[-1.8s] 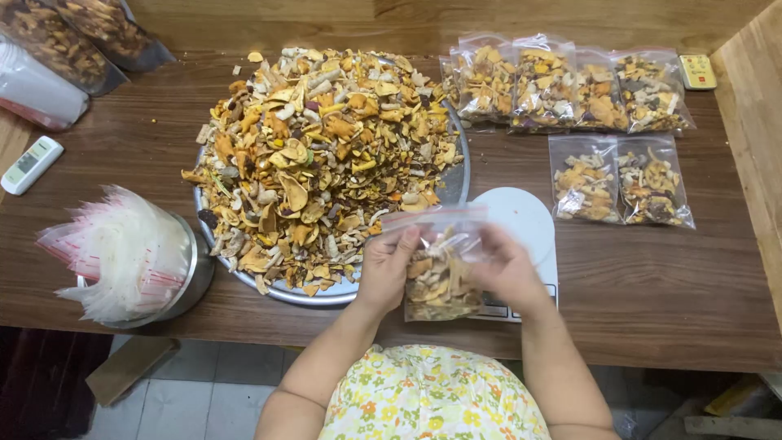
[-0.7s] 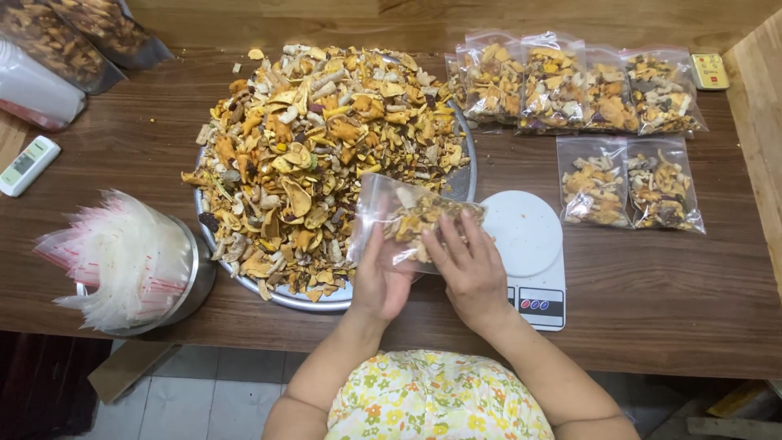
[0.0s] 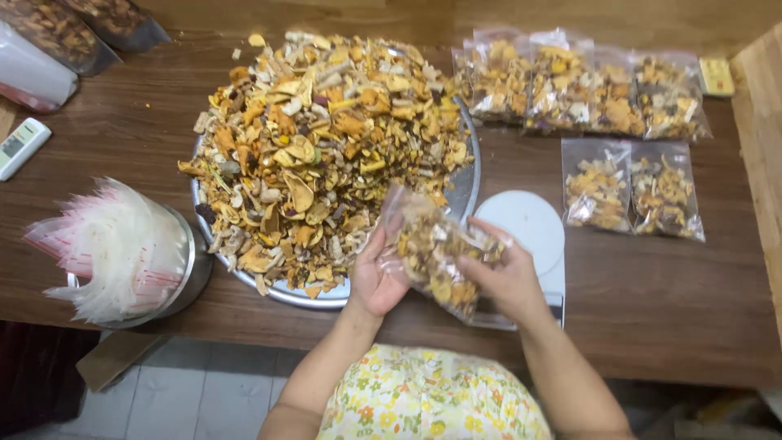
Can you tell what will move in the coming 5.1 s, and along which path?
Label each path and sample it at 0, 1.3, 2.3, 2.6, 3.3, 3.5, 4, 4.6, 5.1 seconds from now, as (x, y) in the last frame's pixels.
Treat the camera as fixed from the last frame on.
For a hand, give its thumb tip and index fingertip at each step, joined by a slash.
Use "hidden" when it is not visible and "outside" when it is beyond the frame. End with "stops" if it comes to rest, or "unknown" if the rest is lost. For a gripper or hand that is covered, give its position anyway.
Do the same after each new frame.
sealed zip bag of dried fruit chips: (442, 254) (662, 77) (660, 64) (660, 91) stops
left hand: (379, 220)/(401, 199) (450, 295)/(444, 305) (452, 289)/(447, 295) (453, 273)/(449, 280) (317, 296)/(319, 291) (133, 319)/(121, 310) (107, 253)/(90, 262) (121, 284)/(135, 288) (106, 269)/(113, 273)
right hand: (455, 266)/(473, 218) (703, 53)/(696, 62) (656, 47)/(674, 33) (540, 94)/(537, 95) (453, 224)/(451, 204) (441, 289)/(435, 263) (435, 304)/(431, 281) (429, 308)/(423, 285) (432, 313)/(429, 288)

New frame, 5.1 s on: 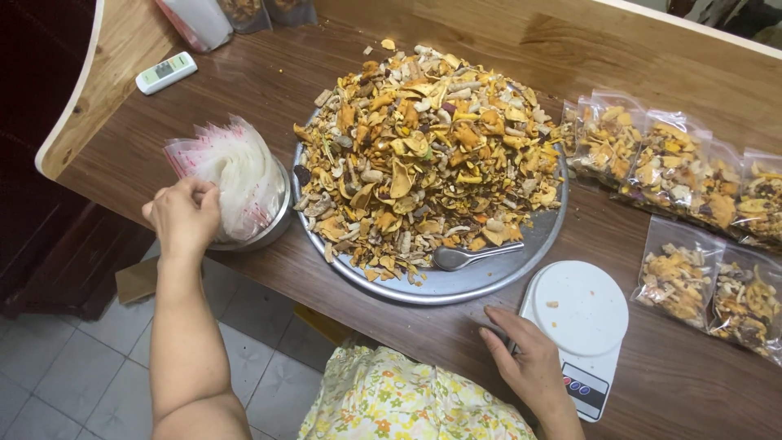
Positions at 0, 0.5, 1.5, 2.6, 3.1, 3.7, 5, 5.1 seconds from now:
clear zip bag: hidden hidden hidden (183, 173) (193, 185) (390, 287) (418, 279) (423, 277)
left hand: (209, 191)/(212, 196) (222, 187)/(218, 191) (206, 203)/(201, 196) (183, 197)/(188, 195) (187, 200)/(175, 207) (349, 274)/(350, 276) (382, 258)/(363, 239) (400, 271)/(397, 264)
right hand: (485, 337)/(489, 312) (483, 342)/(487, 315) (492, 349)/(496, 324) (499, 373)/(504, 348) (490, 321)/(493, 298) (463, 301)/(472, 261) (455, 297)/(464, 278) (459, 295)/(464, 276)

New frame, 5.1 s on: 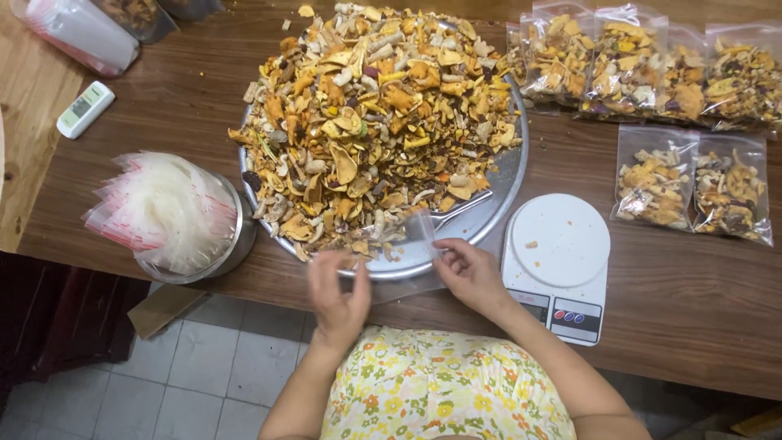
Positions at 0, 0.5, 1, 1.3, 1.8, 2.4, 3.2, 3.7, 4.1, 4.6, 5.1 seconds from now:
clear zip bag: (393, 257) (408, 263) (420, 265) (422, 291) (438, 298) (410, 281) (407, 274) (411, 273) (413, 269) stops
metal spoon: (448, 214) (448, 214) (448, 214) (448, 214) (448, 214) (443, 224) (512, 181) (479, 205) (469, 206) (428, 243) (422, 263)
left hand: (364, 260)/(357, 254) (418, 260)/(419, 268) (409, 279)/(401, 297) (415, 311)/(404, 324) (449, 328)/(438, 255) (428, 305)/(387, 233) (432, 284)/(383, 223) (436, 284)/(390, 222) (437, 282)/(390, 219) (439, 268)/(387, 212) (442, 275)/(383, 223)
right hand: (434, 265)/(435, 245) (423, 283)/(425, 252) (459, 254)/(455, 244) (444, 279)/(435, 260) (436, 295)/(442, 286) (483, 220)/(486, 206) (521, 189)/(519, 184) (493, 199)/(484, 201) (498, 193)/(488, 195) (446, 251)/(435, 244) (433, 277)/(421, 271)

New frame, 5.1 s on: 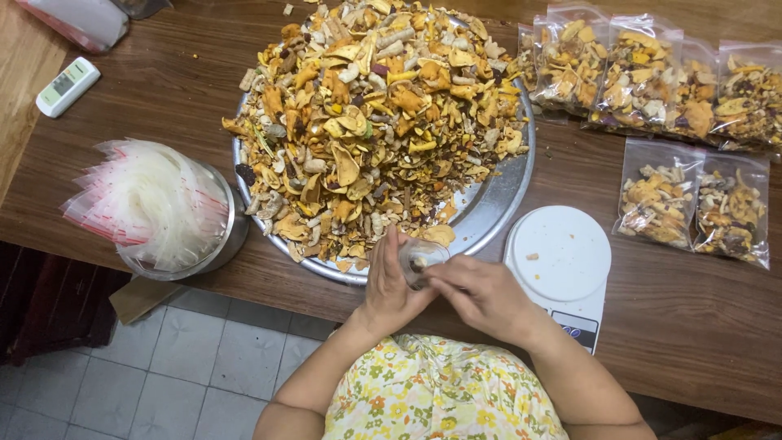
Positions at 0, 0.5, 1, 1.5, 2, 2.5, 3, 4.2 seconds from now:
clear zip bag: (418, 271) (401, 271) (401, 267) (400, 267) (401, 269) (359, 278) (375, 275) (410, 268)
metal spoon: (428, 269) (495, 196) (455, 219) (460, 216) (415, 258) (486, 256) (448, 223) (472, 229)
left hand: (442, 278)/(387, 224) (411, 279)/(361, 219) (411, 277)/(360, 219) (413, 276)/(359, 217) (416, 272)/(355, 221) (372, 293)/(314, 210) (399, 286)/(327, 218) (431, 279)/(365, 215)
right hand: (436, 282)/(423, 275) (507, 196)/(506, 192) (469, 204)/(462, 209) (488, 204)/(480, 202) (431, 275)/(418, 267) (499, 240)/(502, 249) (458, 202)/(460, 210) (501, 237)/(497, 234)

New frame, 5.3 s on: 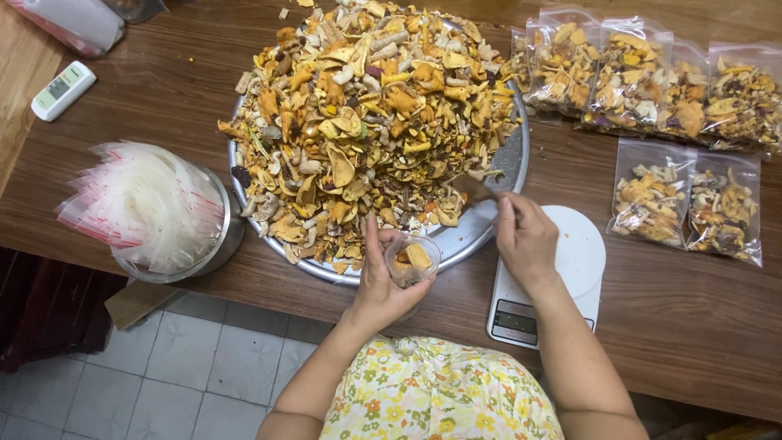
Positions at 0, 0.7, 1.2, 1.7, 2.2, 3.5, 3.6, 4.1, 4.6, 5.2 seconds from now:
metal spoon: (485, 194) (457, 220) (474, 213) (425, 261) (522, 167) (495, 166) (479, 179) (512, 162) (494, 178) (472, 204)
right hand: (502, 201)/(497, 195) (475, 214)/(465, 217) (515, 204)/(499, 206) (438, 268)/(424, 262) (545, 182)/(542, 168) (495, 188)/(494, 174) (478, 200)/(478, 184) (520, 187)/(519, 172) (502, 194)/(499, 184) (500, 198)/(489, 198)

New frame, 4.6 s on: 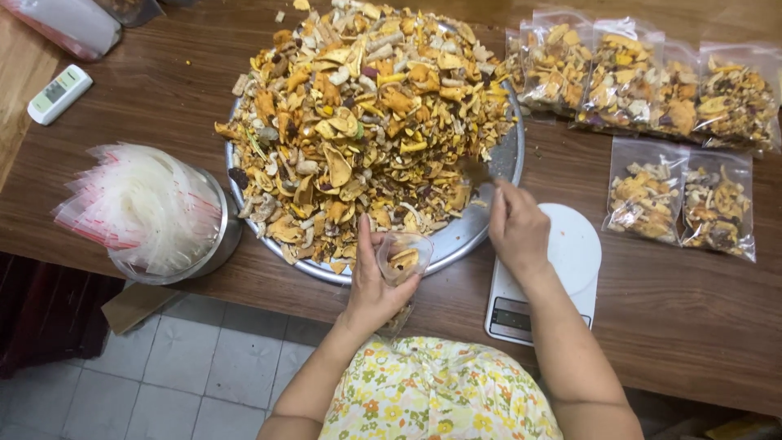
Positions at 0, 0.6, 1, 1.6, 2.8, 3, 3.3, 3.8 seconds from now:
metal spoon: (487, 177) (467, 203) (474, 211) (478, 213) (467, 208) (453, 226) (418, 262) (494, 183)
right hand: (496, 193)/(493, 184) (495, 197)/(484, 197) (507, 203)/(494, 203) (506, 221)/(498, 205) (503, 196)/(490, 196) (487, 211)/(477, 213) (430, 272)/(417, 264) (510, 190)/(509, 185)

